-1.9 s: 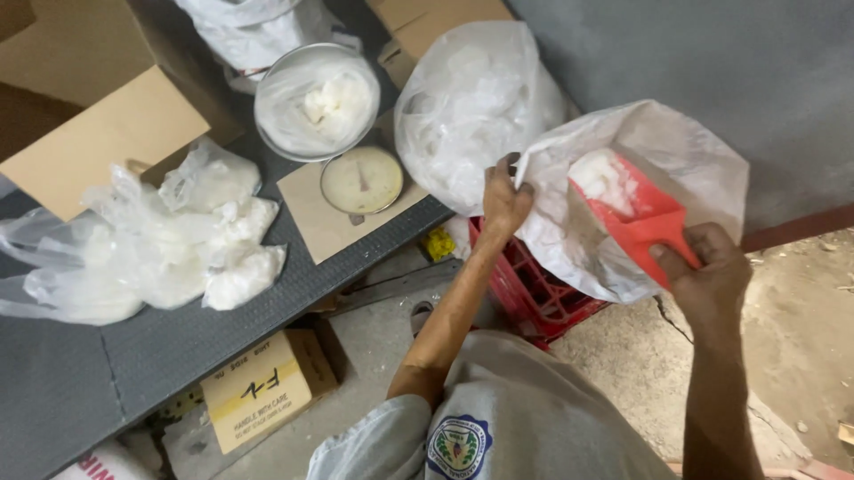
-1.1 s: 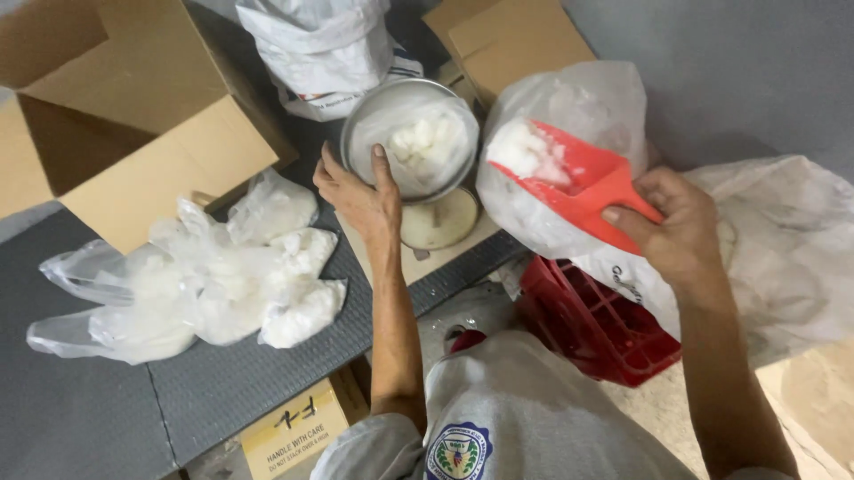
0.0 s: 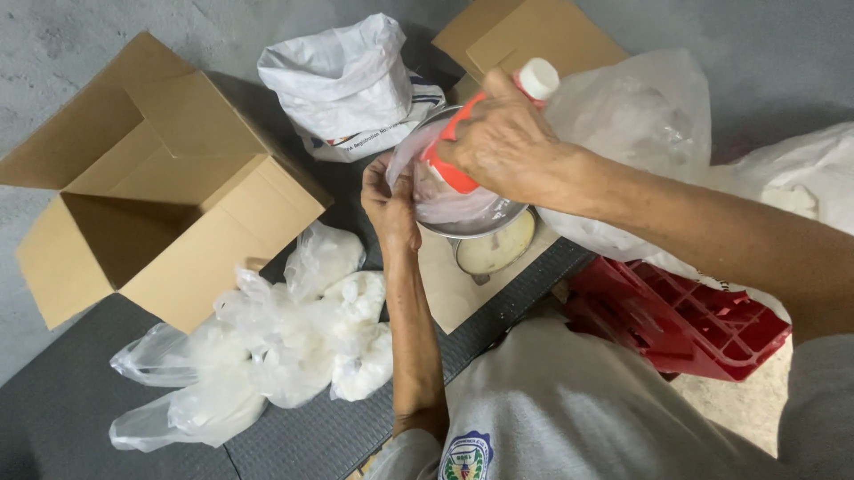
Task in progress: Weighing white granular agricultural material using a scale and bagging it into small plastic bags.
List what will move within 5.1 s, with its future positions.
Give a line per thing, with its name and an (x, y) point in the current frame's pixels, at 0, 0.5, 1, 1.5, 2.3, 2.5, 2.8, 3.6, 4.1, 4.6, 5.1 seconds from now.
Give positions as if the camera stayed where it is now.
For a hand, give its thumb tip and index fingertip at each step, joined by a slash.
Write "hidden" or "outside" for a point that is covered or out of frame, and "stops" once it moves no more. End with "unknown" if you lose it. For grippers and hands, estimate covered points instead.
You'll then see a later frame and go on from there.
red plastic scoop with white cap: (464, 137) (471, 127) (473, 123) (504, 139) outside outside outside (796, 250) (809, 256) (824, 262) outside
large white woven sack of granules: (785, 200) (785, 200) (785, 200) (785, 200) (785, 200) (791, 239) (791, 242) (801, 252) outside outside outside
small clear plastic bag of white granules: (440, 176) (438, 178) (441, 177) (444, 175) (482, 184) stops
left hand: (405, 170)/(397, 158) (405, 169)/(395, 158) (410, 169)/(401, 157) (410, 171)/(399, 160) (725, 197)/(689, 165) (853, 269)/(797, 209) (794, 283)/(765, 222) (791, 286)/(753, 236) outside (828, 278)/(790, 223) (776, 251)/(775, 190)
right hand: (468, 149)/(461, 146) (480, 158)/(480, 159) (491, 150)/(495, 152) (516, 156)/(510, 155) outside outside outside (823, 268)/(811, 253) (780, 282)/(769, 262) outside outside

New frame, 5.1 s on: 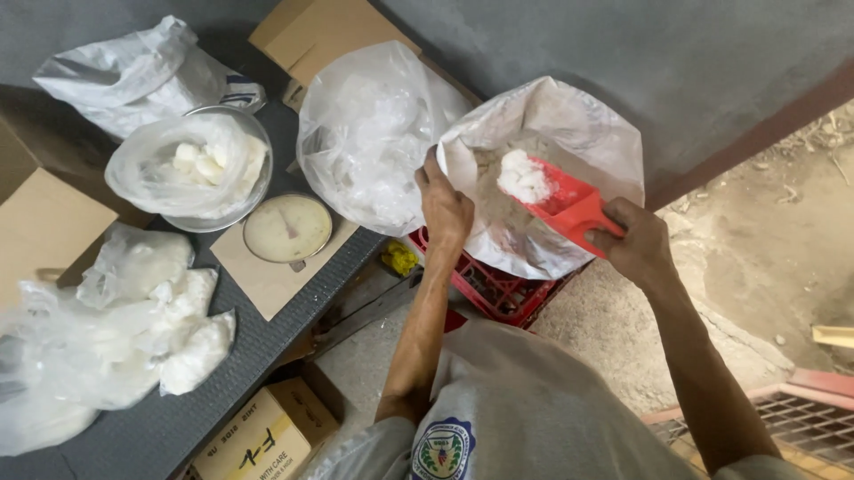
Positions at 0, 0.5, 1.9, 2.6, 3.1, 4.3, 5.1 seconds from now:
red plastic scoop with white cap: (563, 203) (579, 171) (187, 114) (150, 93) (127, 101) (166, 100) (554, 196)
large white woven sack of granules: (544, 177) (547, 174) (386, 141) stops
small clear plastic bag of white granules: (187, 165) (187, 165) (206, 147) (207, 146) (203, 148) (213, 138) (186, 144)
left hand: (449, 199)/(435, 146) (457, 197)/(435, 155) (138, 123)/(145, 121) (128, 117)/(143, 109) (130, 120)/(144, 108) (141, 123)/(149, 109) (167, 124)/(133, 102)
right hand: (586, 236)/(598, 215) (614, 202)/(621, 185) (220, 120)/(217, 88) (150, 110)/(161, 111) (125, 111)/(127, 111) (173, 111)/(166, 110) (561, 231)/(593, 201)

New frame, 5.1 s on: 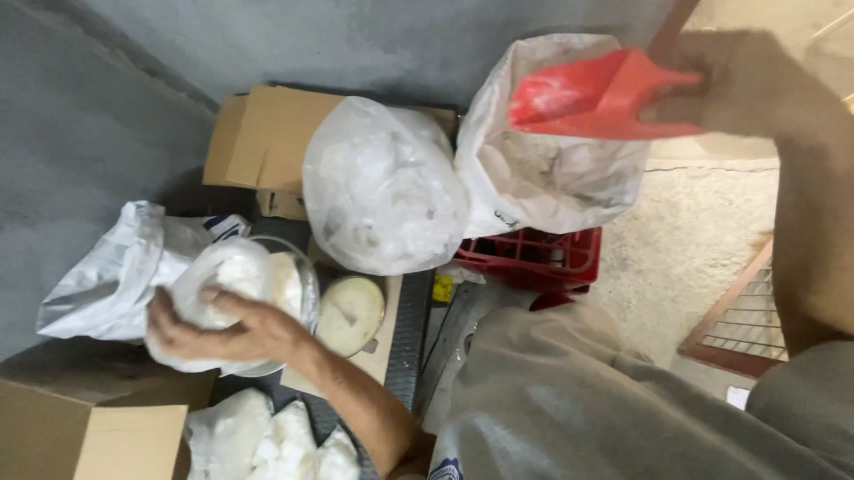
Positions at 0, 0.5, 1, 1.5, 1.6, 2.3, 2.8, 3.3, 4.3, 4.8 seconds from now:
red plastic scoop with white cap: (603, 96) (545, 102) (530, 129) (532, 153) (549, 123) (560, 139) (561, 154) (562, 171) (577, 132) (548, 124)
large white woven sack of granules: (554, 147) (567, 123) (559, 124) (555, 130) (560, 133) (563, 140) (571, 121) (575, 116) (533, 131) (536, 111)
small clear plastic bag of white granules: (224, 300) (217, 316) stops
left hand: (211, 285)/(162, 289) (518, 188)/(452, 157) (504, 197)/(460, 156) (505, 205)/(462, 166) (509, 207)/(467, 166) (533, 213)/(485, 184) (571, 190)/(525, 160) (553, 191)/(504, 177) (476, 199)/(440, 174) (486, 193)/(436, 161)
right hand: (638, 118)/(643, 74) (564, 116)/(557, 109) (551, 137)/(536, 126) (554, 150)/(543, 146) (567, 130)/(555, 127) (588, 150)/(575, 141) (557, 177)/(550, 170) (562, 175)/(554, 165) (610, 144)/(617, 129) (581, 132)/(587, 119)

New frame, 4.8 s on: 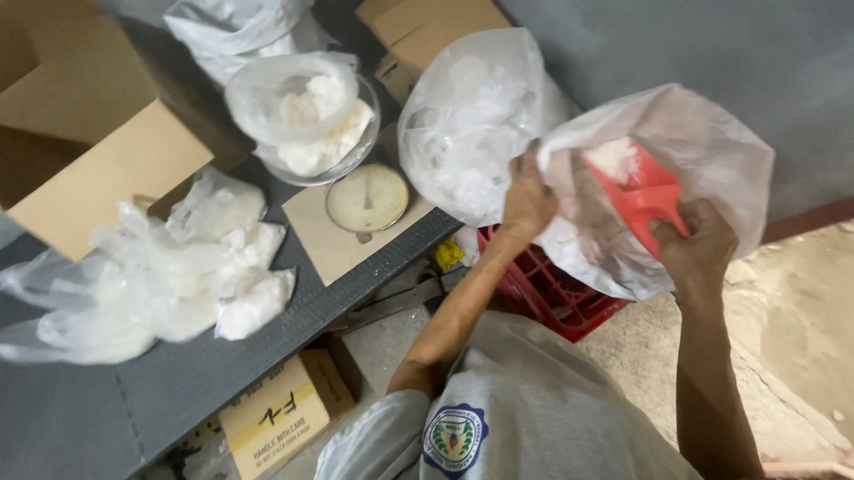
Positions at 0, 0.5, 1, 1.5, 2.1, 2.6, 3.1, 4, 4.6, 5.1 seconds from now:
red plastic scoop with white cap: (640, 191) (685, 200) (583, 131) (346, 74) (262, 64) (242, 47) (228, 37) (223, 34) (250, 46) (309, 27)
large white woven sack of granules: (650, 191) (651, 193) (631, 181) stops
small clear plastic bag of white granules: (300, 112) (300, 112) (300, 112) (300, 112) (276, 90) (272, 89) (273, 91) (274, 98) (280, 98) (276, 90)
left hand: (544, 194)/(533, 137) (540, 190)/(529, 142) (439, 146)/(438, 115) (189, 79)/(183, 80) (226, 71)/(241, 67) (227, 77)/(246, 70) (226, 77)/(243, 66) (229, 87)/(244, 74) (233, 89)/(247, 77) (217, 72)/(202, 50)
right hand: (658, 220)/(672, 214) (711, 243)/(732, 236) (627, 159)/(650, 146) (384, 88)/(393, 61) (295, 58)/(269, 46) (261, 34)/(262, 47) (249, 29)/(245, 37) (233, 50)/(244, 57) (266, 60)/(267, 64) (355, 58)/(359, 37)

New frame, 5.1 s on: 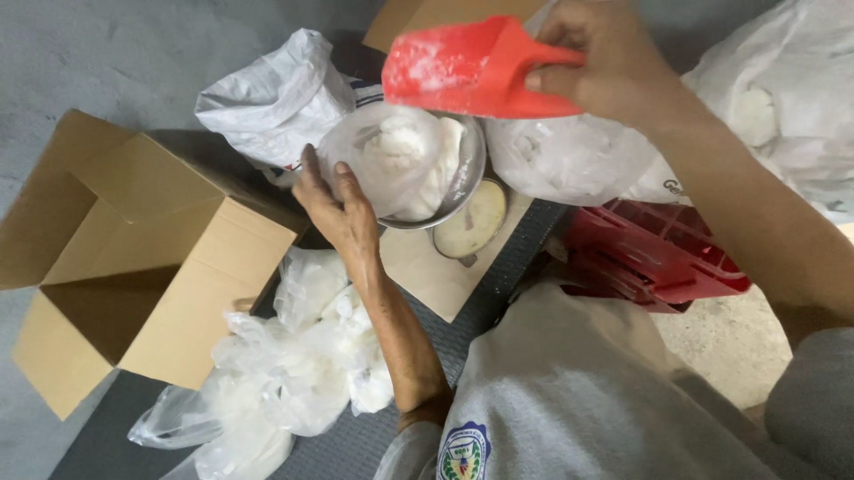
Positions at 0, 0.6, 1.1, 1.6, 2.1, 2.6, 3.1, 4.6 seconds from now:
red plastic scoop with white cap: (478, 69) outside (799, 137) (784, 137) (778, 129) (772, 121) (787, 129) (701, 139)
large white woven sack of granules: (774, 113) (774, 113) outside outside outside outside (853, 108) outside
small clear plastic bag of white granules: (394, 160) (411, 174) stops
left hand: (342, 166)/(312, 148) (572, 126)/(510, 98) (756, 193)/(713, 134) (741, 205)/(707, 152) (772, 200)/(727, 139) (772, 163)/(753, 93) (735, 174)/(716, 111) (740, 185)/(705, 156)
right hand: (533, 86)/(537, 58) outside (821, 144)/(826, 131) (794, 154)/(779, 145) (721, 186)/(714, 177) (777, 137)/(782, 116) (853, 92)/(841, 85) (723, 141)/(724, 125)

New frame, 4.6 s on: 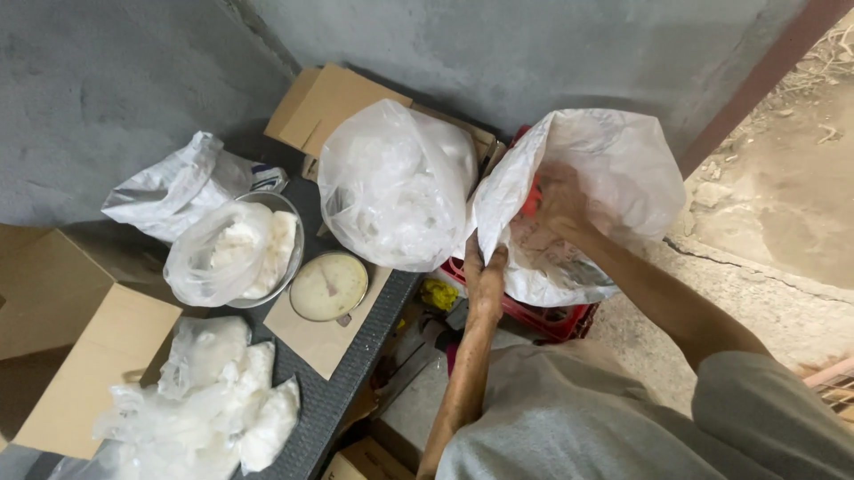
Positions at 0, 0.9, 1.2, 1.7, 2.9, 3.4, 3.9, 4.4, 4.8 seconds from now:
red plastic scoop with white cap: (531, 197) (569, 190) (573, 172) (584, 185) (315, 193) (203, 236) (194, 239) (197, 231) (204, 227)
large white woven sack of granules: (576, 207) (569, 172) (589, 165) (576, 167) (421, 213) stops
small clear plastic bag of white granules: (229, 253) (229, 253) (229, 253) (229, 253) (229, 253) (205, 253) (191, 256) stops
left hand: (502, 250)/(484, 224) (496, 190)/(478, 173) (524, 193)/(500, 167) (491, 191)/(470, 168) (163, 306)/(161, 293) (203, 249)/(211, 234) (187, 258)/(195, 238) stops
right hand: (549, 198)/(550, 184) (593, 205)/(602, 194) (592, 185)/(601, 180) (613, 208)/(629, 195) (353, 186)/(354, 163) (229, 226)/(211, 222) (213, 223)/(208, 229) (222, 220)/(209, 220) (234, 209)/(216, 213)

